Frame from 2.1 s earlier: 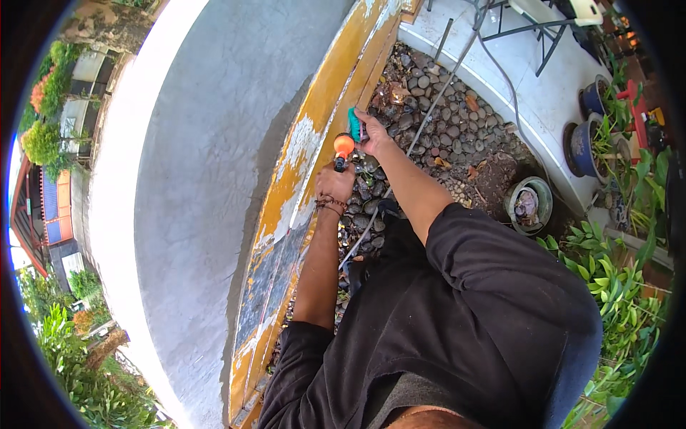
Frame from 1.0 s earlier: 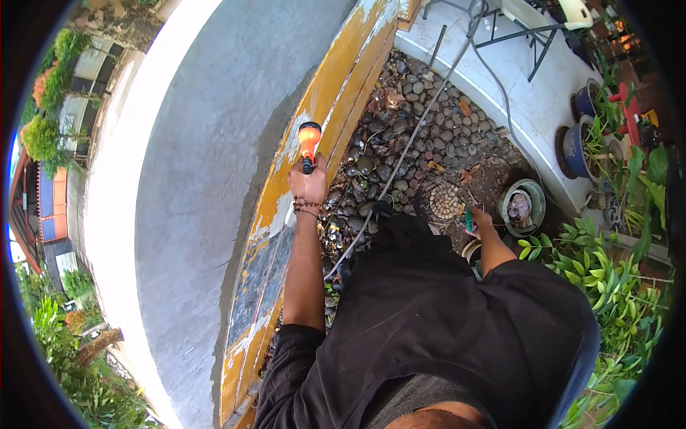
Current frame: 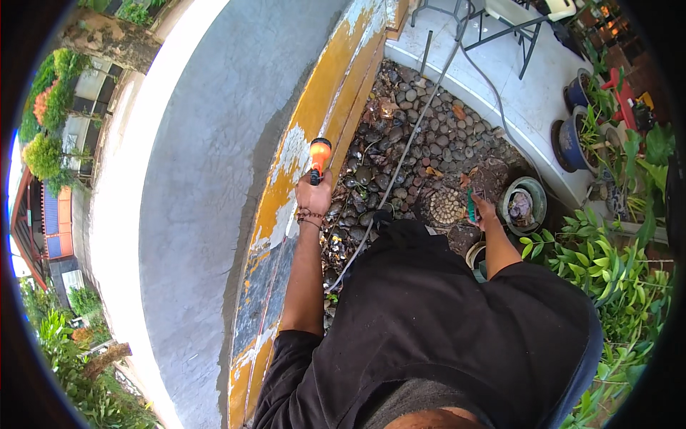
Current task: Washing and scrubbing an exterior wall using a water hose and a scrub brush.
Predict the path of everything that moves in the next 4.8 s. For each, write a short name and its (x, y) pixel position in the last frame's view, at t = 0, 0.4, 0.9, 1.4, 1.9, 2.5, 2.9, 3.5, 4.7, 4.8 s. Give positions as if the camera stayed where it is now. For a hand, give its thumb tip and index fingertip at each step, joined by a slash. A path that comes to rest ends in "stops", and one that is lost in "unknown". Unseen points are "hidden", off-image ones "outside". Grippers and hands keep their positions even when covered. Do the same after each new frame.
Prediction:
orange hose spray nozzle: (319, 159) (323, 155) (325, 151) (328, 145) (332, 140) (336, 138) (335, 141) (327, 154) (309, 214) (310, 217)
scrub brush with teal bristles: (472, 207) (472, 209) (471, 209) (472, 208) (471, 206) (471, 211) (470, 211) (470, 210) (438, 193) (405, 186)
left hand: (327, 170)/(321, 182) (332, 167)/(326, 179) (333, 164)/(328, 175) (336, 159)/(330, 169) (340, 154)/(334, 166) (344, 154)/(338, 163) (342, 157)/(335, 166) (334, 169)/(326, 177) (318, 222)/(312, 233) (320, 227)/(315, 235)
right hand: (471, 194)/(472, 200) (473, 195)/(472, 205) (472, 195)/(472, 203) (473, 194)/(472, 202) (471, 194)/(474, 200) (471, 199)/(474, 204) (470, 198)/(470, 205) (471, 197)/(473, 203) (431, 181)/(435, 182) (399, 177)/(403, 177)

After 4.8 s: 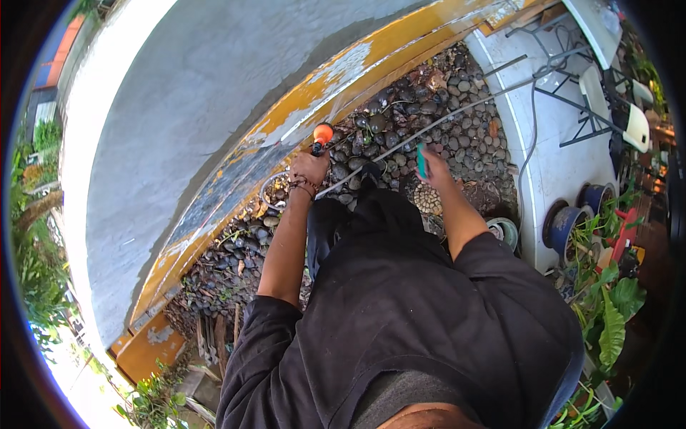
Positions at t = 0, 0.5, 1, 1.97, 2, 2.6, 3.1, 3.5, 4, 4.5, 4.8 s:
orange hose spray nozzle: (322, 136) (306, 161) (276, 201) (233, 270) (233, 271) (236, 288) (244, 296) (234, 303) (237, 293) (243, 299) (239, 294)
scrub brush with teal bristles: (421, 161) (326, 135) (291, 166) (236, 240) (236, 242) (244, 266) (255, 303) (251, 303) (239, 285) (231, 287) (239, 295)
left hand: (327, 152)/(315, 157) (313, 178)/(305, 181) (284, 212)/(281, 216) (238, 264)/(248, 262) (237, 265)/(244, 263) (234, 290)/(231, 276) (240, 305)/(242, 284) (246, 303)/(242, 286) (239, 293)/(234, 282) (235, 294)/(227, 287) (241, 302)/(234, 294)
right hand: (422, 150)/(423, 152) (317, 121)/(324, 122) (281, 158)/(284, 158) (236, 239)/(240, 238) (236, 241)/(240, 240) (234, 266)/(238, 264) (250, 293)/(243, 287) (251, 302)/(245, 289) (248, 291)/(236, 285) (252, 296)/(245, 289) (249, 293)/(243, 285)

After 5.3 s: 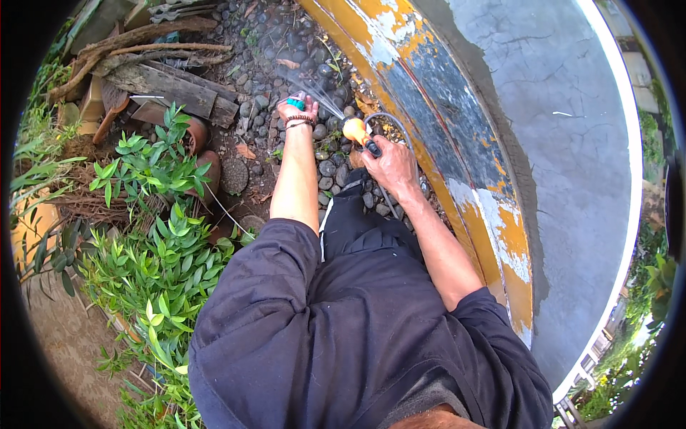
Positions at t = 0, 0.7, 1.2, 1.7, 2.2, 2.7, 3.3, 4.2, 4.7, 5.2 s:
orange hose spray nozzle: (359, 134) (364, 125) (369, 119) (384, 96) (403, 95) (389, 96) (376, 103) (400, 109) (408, 111) (411, 122)
scrub brush with teal bristles: (296, 102) (308, 95) (301, 98) (302, 111) (303, 108) (301, 111) (297, 114) (238, 89) (40, 198) (50, 296)
left hand: (285, 97)/(297, 93) (299, 88)/(308, 86) (296, 90)/(303, 88) (298, 104)/(306, 103) (299, 103)/(308, 103) (297, 106)/(305, 105) (291, 109)/(300, 108) (219, 115)/(256, 71) outside outside
right hand: (364, 153)/(372, 144) (368, 146)/(376, 138) (373, 139)/(381, 132) (388, 115)/(397, 109) (400, 114)/(411, 110) (391, 119)/(400, 106) (383, 126)/(393, 120) (395, 132)/(410, 118) (401, 133)/(415, 117) (404, 141)/(417, 126)

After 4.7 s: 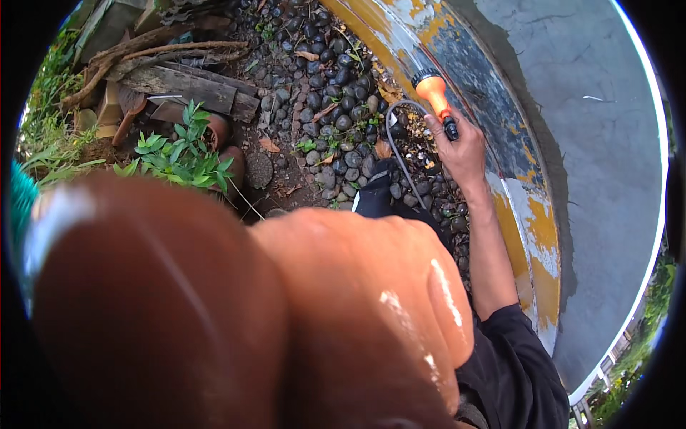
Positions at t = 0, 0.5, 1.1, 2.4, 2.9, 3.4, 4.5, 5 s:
orange hose spray nozzle: (434, 97) (438, 108) (426, 124) (421, 109) (425, 112) (451, 111) (449, 117) (454, 136)
scrub brush with teal bristles: hidden (40, 309) (319, 83) (312, 98) (315, 97) (318, 94) (318, 73) (329, 62)
right hand: (428, 120)/(442, 103) (432, 128)/(445, 112) (426, 144)/(442, 145) (421, 131)/(432, 122) (430, 132)/(441, 129) (446, 129)/(458, 127) (451, 135)/(460, 132) (455, 154)/(464, 155)

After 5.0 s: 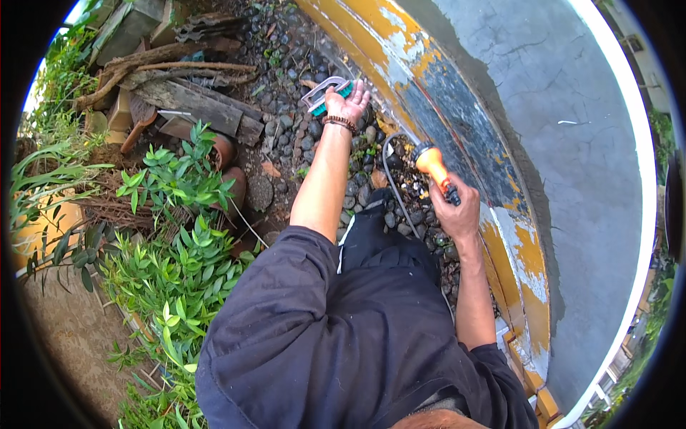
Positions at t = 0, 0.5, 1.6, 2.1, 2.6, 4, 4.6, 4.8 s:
orange hose spray nozzle: (433, 167) (443, 169) (493, 158) (487, 152) (488, 201) (525, 267) (524, 304) (524, 312)
scrub brush with teal bristles: (327, 95) (333, 102) (426, 143) (442, 170) (445, 230) (490, 281) (470, 310) (476, 311)
left hand: (329, 87)/(350, 85) (337, 94)/(357, 93) (444, 144)/(442, 138) (458, 179)/(457, 171) (460, 237)/(460, 227) (499, 287)/(496, 280) (478, 316)/(478, 308) (483, 317)/(484, 309)
right hand: (433, 185)/(443, 185) (443, 184)/(450, 181) (494, 178)/(493, 167) (488, 175)/(487, 164) (484, 218)/(482, 205) (521, 279)/(517, 275) (515, 313)/(513, 310) (514, 321)/(512, 318)

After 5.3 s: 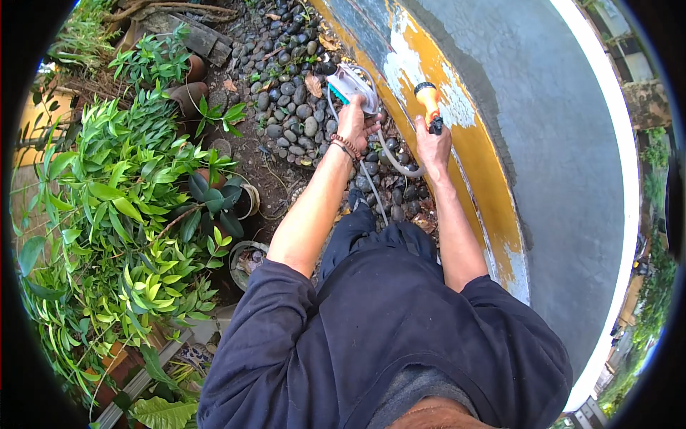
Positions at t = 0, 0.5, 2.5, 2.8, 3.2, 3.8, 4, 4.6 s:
orange hose spray nozzle: (429, 104) (462, 143) (430, 260) (457, 275) (479, 272) (454, 252) (425, 237) (366, 218)
scrub brush with teal bristles: (352, 89) (397, 112) (366, 213) (365, 231) (381, 243) (381, 234) (370, 231) (338, 227)
left hand: (363, 97)/(369, 102) (406, 121)/(413, 124) (377, 221)/(381, 217) (377, 236)/(380, 232) (388, 250)/(391, 247) (387, 246)/(387, 241) (375, 235)/(373, 227) (343, 233)/(343, 228)
right hand: (419, 116)/(424, 129) (453, 154)/(454, 166) (421, 268)/(425, 267) (447, 284)/(449, 286) (470, 281)/(471, 284) (444, 262)/(446, 264) (414, 236)/(417, 240) (354, 221)/(357, 221)

